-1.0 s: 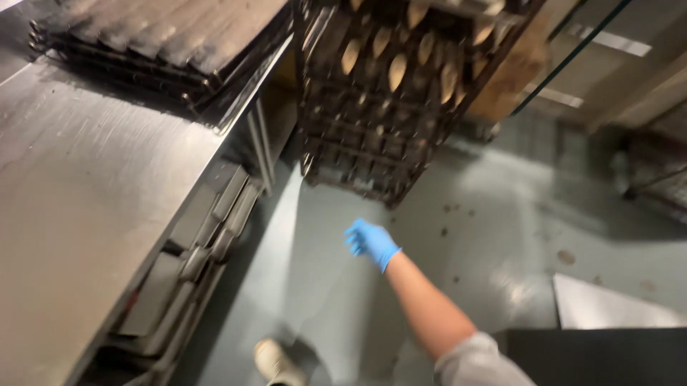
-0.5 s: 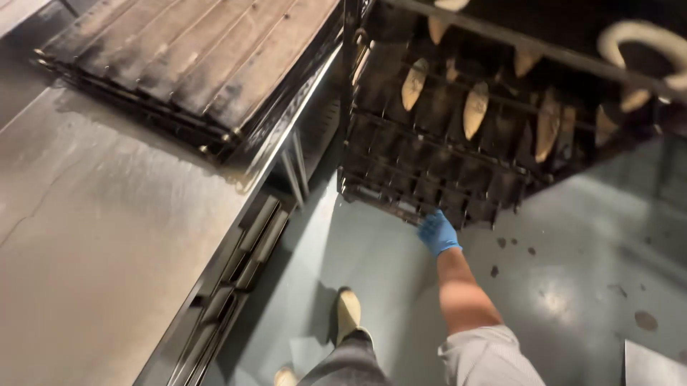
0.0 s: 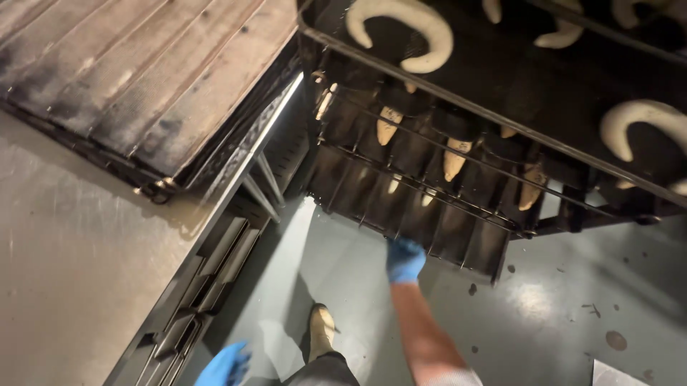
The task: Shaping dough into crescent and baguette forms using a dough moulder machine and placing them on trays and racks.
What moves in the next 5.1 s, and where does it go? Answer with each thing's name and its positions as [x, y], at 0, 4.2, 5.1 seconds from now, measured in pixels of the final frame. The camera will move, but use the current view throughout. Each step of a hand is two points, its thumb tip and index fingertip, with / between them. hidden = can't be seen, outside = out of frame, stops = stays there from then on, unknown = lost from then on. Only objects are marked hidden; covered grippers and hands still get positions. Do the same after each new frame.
dark grooved baguette tray: [408, 209] outside outside
left hand: [233, 347]/[243, 345] outside outside
right hand: [410, 241]/[411, 243] outside outside

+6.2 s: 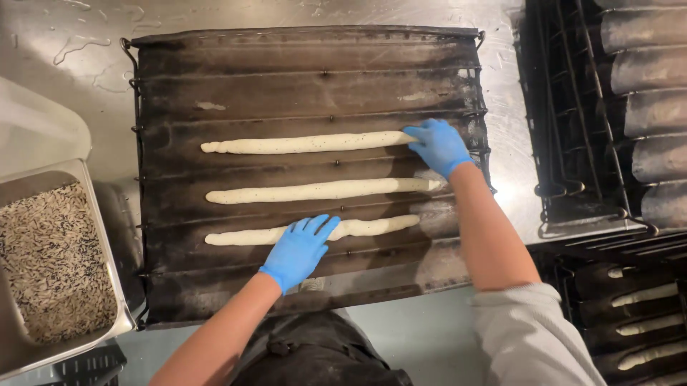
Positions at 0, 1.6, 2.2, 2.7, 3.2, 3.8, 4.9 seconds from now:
smooth baguette dough strip: hidden outside outside outside outside [309, 91] [319, 93]
left hand: [320, 247]/[335, 219] outside outside outside unknown
right hand: [413, 142]/[409, 125] [135, 378]/[150, 364] outside outside outside [370, 106]/[372, 87] [298, 291]/[291, 287]

